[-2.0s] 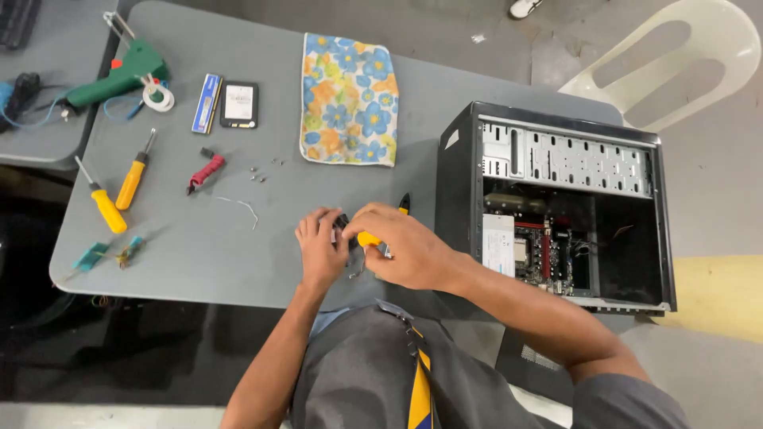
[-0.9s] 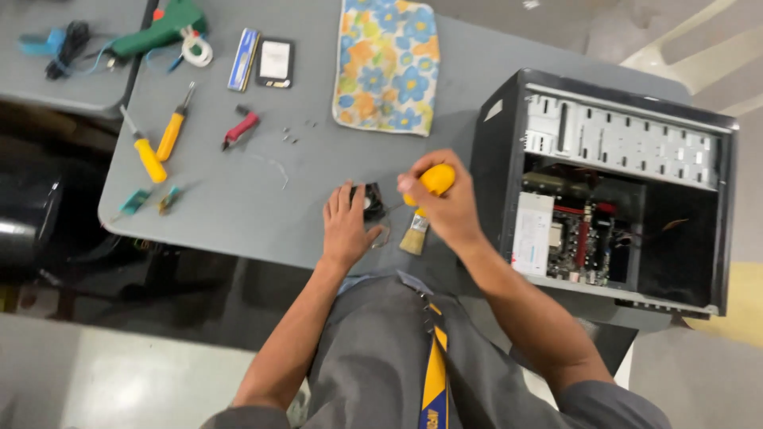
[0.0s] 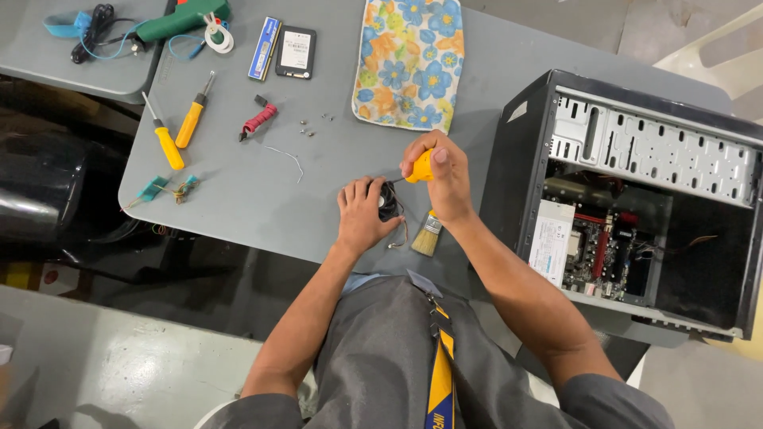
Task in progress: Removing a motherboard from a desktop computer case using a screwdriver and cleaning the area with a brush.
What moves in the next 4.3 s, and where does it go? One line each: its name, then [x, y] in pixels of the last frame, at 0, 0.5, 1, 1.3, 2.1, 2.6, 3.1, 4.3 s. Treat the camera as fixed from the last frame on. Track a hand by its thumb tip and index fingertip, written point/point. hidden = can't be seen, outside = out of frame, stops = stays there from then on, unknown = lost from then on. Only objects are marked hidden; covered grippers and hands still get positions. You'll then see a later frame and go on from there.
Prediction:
large yellow-handled screwdriver: [420, 169] [406, 166] [407, 170] [406, 155] [391, 141] [387, 164] [394, 163] [396, 160]
right hand: [442, 148]/[409, 161] [414, 139]/[403, 156] [404, 147]/[398, 175] [417, 131]/[405, 152] [380, 138]/[374, 152] [394, 166]/[419, 171] [402, 169]/[425, 168] [413, 134]/[417, 148]

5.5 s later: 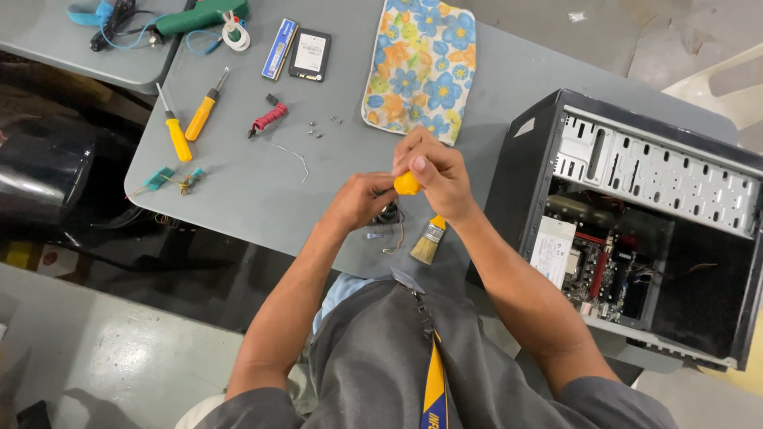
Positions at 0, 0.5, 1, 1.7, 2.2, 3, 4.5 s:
large yellow-handled screwdriver: [407, 184] [414, 180] [419, 165] [434, 165] [452, 188] [447, 206] [427, 208]
left hand: [399, 193]/[409, 187] [407, 186]/[401, 185] [411, 180]/[399, 177] [402, 197]/[401, 163] [400, 228]/[387, 188] [395, 229]/[390, 189] [402, 226]/[389, 190]
right hand: [413, 159]/[396, 177] [410, 162]/[403, 160] [390, 171]/[399, 141] [407, 160]/[417, 143] [432, 179]/[441, 173] [430, 203]/[445, 193] [426, 211]/[419, 193]

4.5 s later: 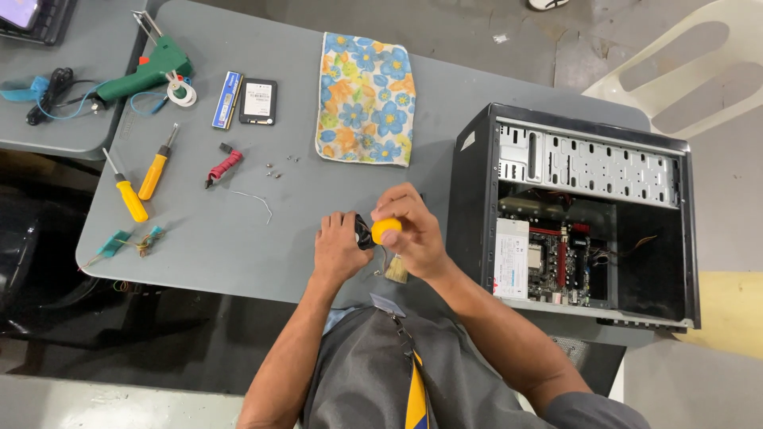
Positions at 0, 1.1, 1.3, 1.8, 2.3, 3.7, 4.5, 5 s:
large yellow-handled screwdriver: [385, 231] [376, 233] [381, 232] [389, 235] [401, 225] [366, 233] [359, 244] [356, 261]
small black cooling fan: [360, 232] [359, 235] [361, 236] [367, 247] [345, 225] [348, 242] [343, 241] [340, 245]
left hand: [372, 253]/[353, 219] [364, 258]/[352, 221] [363, 252]/[355, 217] [374, 254]/[368, 210] [387, 248]/[389, 239] [356, 254]/[360, 248] [355, 260]/[358, 255] [351, 259]/[349, 257]
right hand: [384, 234]/[376, 218] [381, 233]/[375, 220] [394, 226]/[379, 215] [398, 233]/[386, 221] [384, 226]/[394, 197] [364, 243]/[364, 203] [355, 257]/[355, 221] [345, 279]/[338, 245]

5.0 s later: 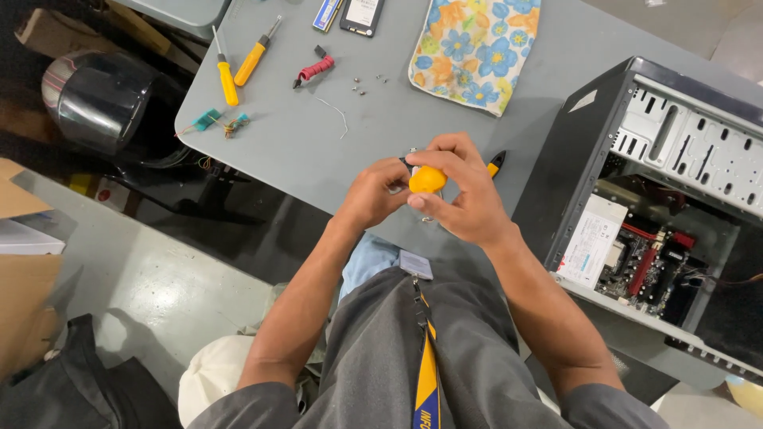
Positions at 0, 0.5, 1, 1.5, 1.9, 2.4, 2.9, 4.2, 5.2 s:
large yellow-handled screwdriver: [426, 181] [431, 177] [424, 179] [451, 148] [433, 124] [431, 125] [416, 133] [533, 156] [483, 171]
small black cooling fan: [407, 173] [407, 173] [406, 177] [417, 175] [417, 175] [417, 175] [417, 175] [419, 174] [430, 177]
left hand: [414, 191]/[412, 187] [414, 191]/[414, 195] [412, 187]/[406, 192] [382, 174]/[394, 153] [394, 159]/[409, 141] [407, 155]/[414, 148] [404, 154]/[407, 152] [415, 201]/[407, 156] [431, 194]/[433, 157]
right hand: [410, 195]/[412, 159] [405, 190]/[410, 151] [401, 198]/[409, 152] [424, 157]/[440, 118] [406, 129]/[423, 98] [404, 130]/[420, 100] [395, 146]/[407, 109] [517, 149]/[542, 127] [466, 175]/[492, 151]

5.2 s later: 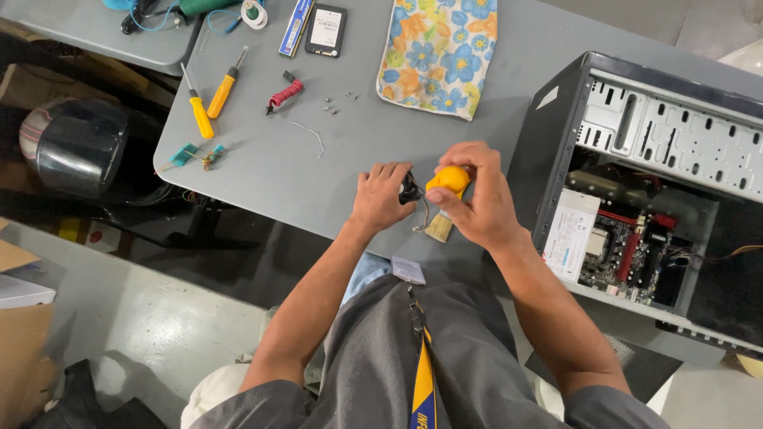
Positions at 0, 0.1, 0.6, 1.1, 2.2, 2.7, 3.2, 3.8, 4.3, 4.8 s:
large yellow-handled screwdriver: [447, 182] [448, 181] [454, 176] [511, 154] [474, 132] [498, 124] [505, 127] [500, 128] [495, 133] [496, 136]
small black cooling fan: [407, 188] [406, 188] [407, 188] [371, 151] [344, 116] [344, 116] [344, 116] [344, 116] [352, 123] [343, 103]
floral cloth: [438, 55] [438, 55] [438, 55] [438, 55] [438, 55] [438, 55] [443, 37] stops
left hand: [411, 203]/[409, 167] [411, 203]/[408, 168] [412, 203]/[407, 173] [384, 168]/[368, 134] [360, 166]/[335, 143] [378, 147]/[378, 141] [395, 95]/[413, 83] [378, 105]/[383, 91] [369, 151]/[342, 120] [340, 104]/[334, 108]
right hand: [431, 188]/[454, 161] [437, 184]/[456, 163] [450, 181]/[468, 158] [544, 149]/[552, 133] [484, 144]/[495, 127] [511, 130]/[526, 117] [522, 130]/[536, 119] [518, 134]/[533, 122] [513, 133]/[526, 123] [515, 134]/[526, 125]

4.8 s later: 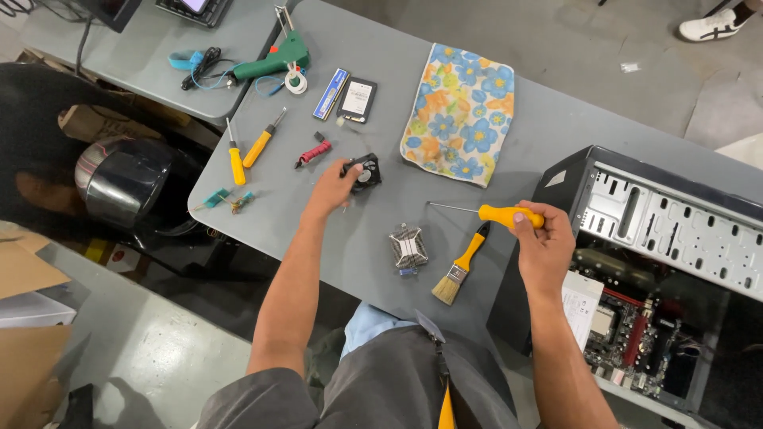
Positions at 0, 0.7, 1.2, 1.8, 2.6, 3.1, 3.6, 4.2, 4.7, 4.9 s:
small black cooling fan: [362, 173] [358, 165] [352, 151] [371, 134] [393, 95] [375, 47] stops
metal CPU heatsink: [408, 248] [408, 248] [408, 248] [408, 248] [408, 248] [408, 248] [408, 248] [408, 247] [401, 221] [401, 221]
left hand: [361, 166]/[354, 167] [345, 160]/[340, 155] [338, 142]/[336, 140] [372, 140]/[359, 134] [389, 116]/[384, 110] [373, 70]/[377, 56] [425, 277]/[416, 223] [410, 269]/[416, 220] [405, 236]/[416, 189] [394, 159]/[400, 111]

